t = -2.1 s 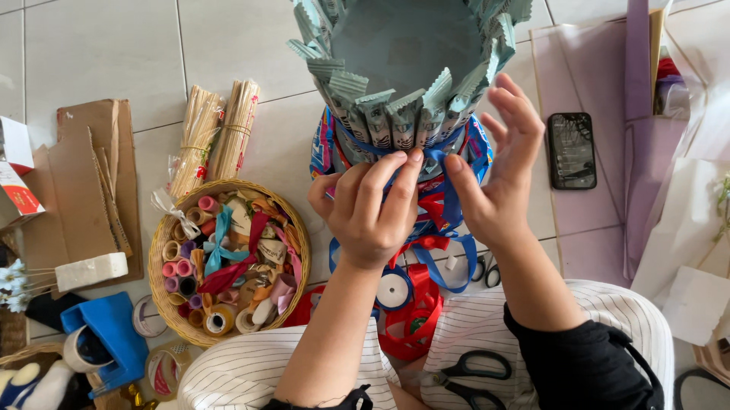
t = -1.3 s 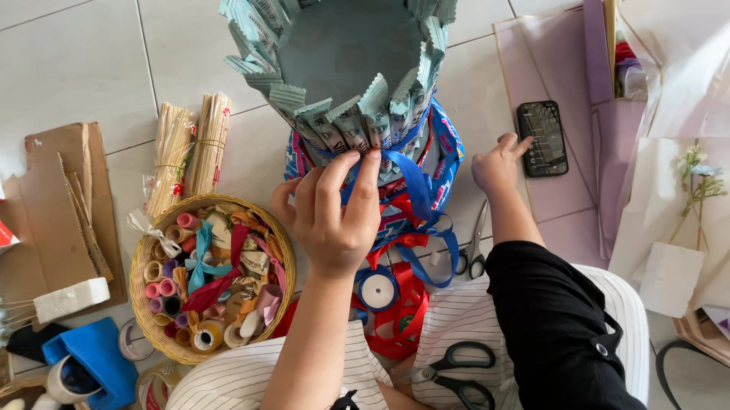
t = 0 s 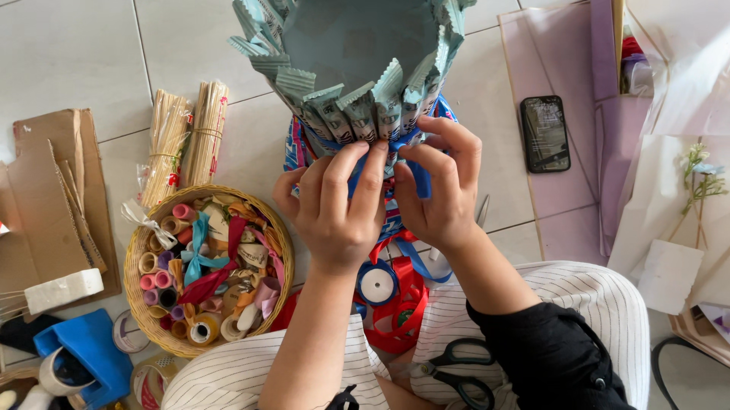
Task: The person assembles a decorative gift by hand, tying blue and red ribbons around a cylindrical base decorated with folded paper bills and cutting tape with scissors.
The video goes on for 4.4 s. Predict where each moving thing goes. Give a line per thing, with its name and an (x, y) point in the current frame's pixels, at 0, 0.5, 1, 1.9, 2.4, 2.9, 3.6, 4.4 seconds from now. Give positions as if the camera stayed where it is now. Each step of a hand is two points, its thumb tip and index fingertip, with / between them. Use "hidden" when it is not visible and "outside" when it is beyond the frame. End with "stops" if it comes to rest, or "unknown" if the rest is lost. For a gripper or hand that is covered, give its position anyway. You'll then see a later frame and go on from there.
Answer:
right hand: (403, 164)/(407, 146) (400, 162)/(404, 144) (405, 159)/(409, 145) (405, 159)/(406, 144) (492, 140)/(520, 131) (499, 167)/(541, 157) (522, 118)/(547, 108) (413, 154)/(417, 143)

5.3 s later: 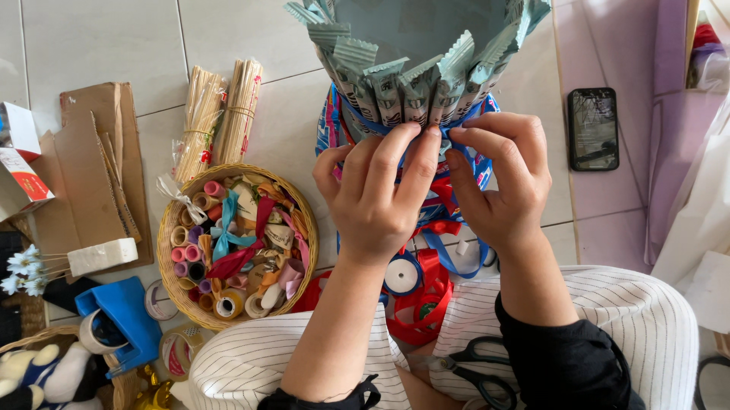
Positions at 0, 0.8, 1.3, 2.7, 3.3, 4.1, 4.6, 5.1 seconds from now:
blue satin ribbon: (446, 134) (442, 134) (442, 133) (444, 136) (443, 136) (442, 152) stops
left hand: (426, 137)/(434, 131) (419, 138)/(428, 135) (421, 139)/(430, 131) (422, 137)/(431, 134) (421, 136)/(430, 133) (420, 140)/(426, 137) (408, 170)/(425, 147) (413, 172)/(424, 149)
right hand: (454, 145)/(458, 134) (451, 144)/(456, 134) (452, 145)/(454, 135) (446, 143)/(453, 136) (451, 142)/(456, 137) (488, 131)/(501, 111) (562, 125)/(625, 118) (568, 120)/(622, 120)

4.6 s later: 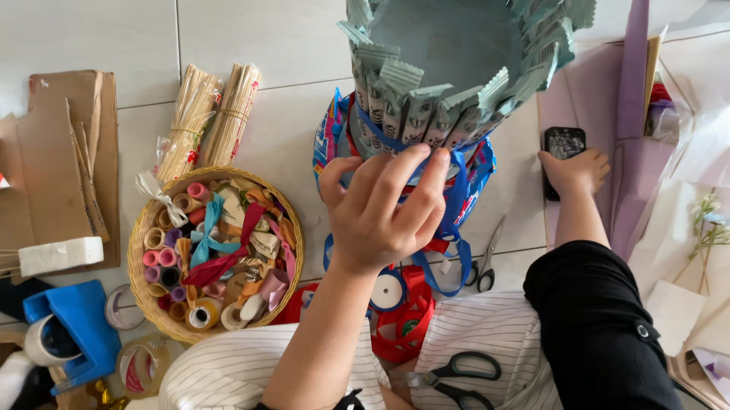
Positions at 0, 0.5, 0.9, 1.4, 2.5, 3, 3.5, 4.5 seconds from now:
blue satin ribbon: (459, 169) (458, 167) (457, 168) (452, 165) (460, 173) (460, 173) (457, 169) (467, 150)
left hand: (428, 179)/(444, 159) (433, 181)/(443, 160) (427, 180)/(440, 163) (425, 174)/(437, 160) (395, 213)/(386, 192) (395, 191)/(392, 168) (430, 176)/(436, 167) (442, 159)/(458, 146)
right hand: (537, 156)/(590, 155) (542, 152)/(586, 157) (544, 152)/(589, 153) (546, 152)/(589, 153) (596, 200)/(563, 178) (599, 199)/(564, 183) (549, 151)/(554, 142) (468, 148)/(473, 151)

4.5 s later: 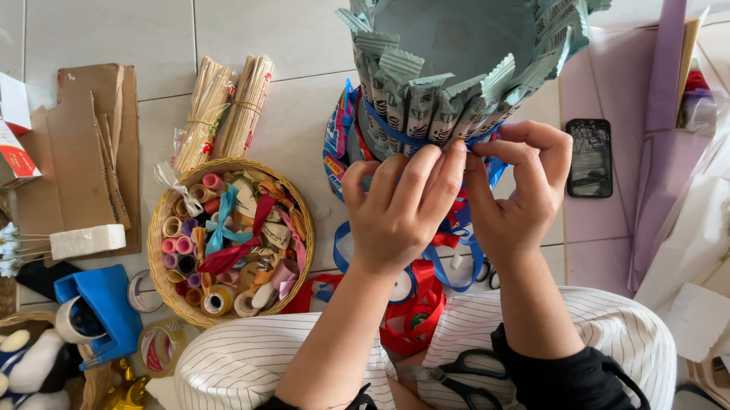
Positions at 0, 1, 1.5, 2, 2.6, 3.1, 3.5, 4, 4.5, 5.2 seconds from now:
blue satin ribbon: (473, 145) (469, 146) (467, 147) (467, 145) (467, 148) (468, 146) (462, 151) (485, 145) (515, 152) (514, 167)
left hand: (446, 154)/(464, 141) (443, 152)/(460, 142) (441, 154)/(457, 147) (443, 151)/(458, 144) (442, 152)/(455, 147) (442, 147)/(453, 145) (442, 167)/(443, 154) (464, 148)/(464, 148) (456, 161)/(465, 159) (453, 169)/(458, 165)
right hand: (476, 143)/(481, 145) (475, 149)/(478, 149) (474, 150)/(478, 150) (471, 148)/(476, 149) (472, 149)/(478, 152) (469, 149)/(479, 151) (474, 151)/(480, 152) (485, 153)/(492, 148) (500, 178)/(510, 166) (631, 213)/(616, 189)

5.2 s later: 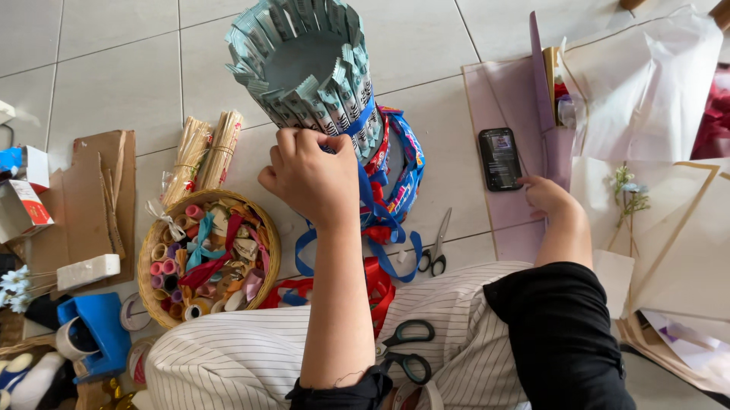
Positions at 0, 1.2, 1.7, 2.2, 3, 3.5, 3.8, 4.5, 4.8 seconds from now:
blue satin ribbon: (357, 142) (348, 138) (351, 138) (345, 135) (342, 137) (346, 132) (339, 141) (344, 133) (338, 140)
right hand: (532, 197)/(521, 181) (530, 196)/(518, 181) (529, 189)/(528, 159) (518, 166)/(505, 147) (384, 164)/(369, 144) (394, 157)/(382, 134) stops

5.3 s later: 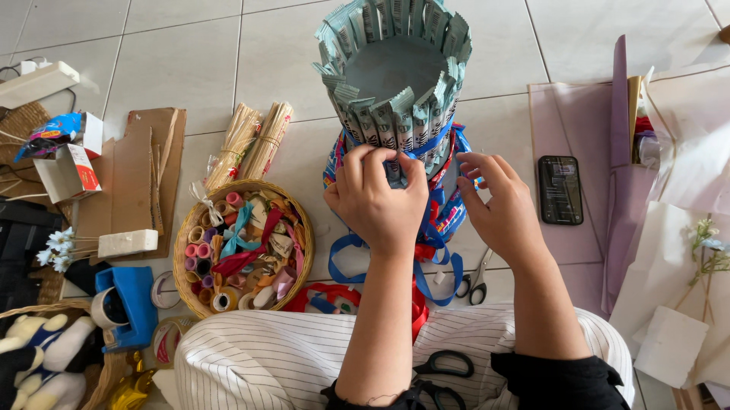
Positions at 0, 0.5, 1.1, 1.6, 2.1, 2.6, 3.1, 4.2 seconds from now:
blue satin ribbon: (420, 153) (423, 149) (410, 159) (415, 161) (401, 155) (399, 156) stops
left hand: (396, 162)/(392, 157) (396, 161)/(396, 160) (385, 176)/(386, 174) (368, 201)/(368, 196) (374, 168)/(376, 165) (375, 159)/(372, 160) stops
right hand: (463, 181)/(459, 155) (465, 179)/(463, 153) (465, 179)/(463, 153) (434, 181)/(443, 156) (428, 164)/(431, 151) (423, 153)/(433, 152) (405, 156)/(434, 160) (407, 159)/(435, 168)

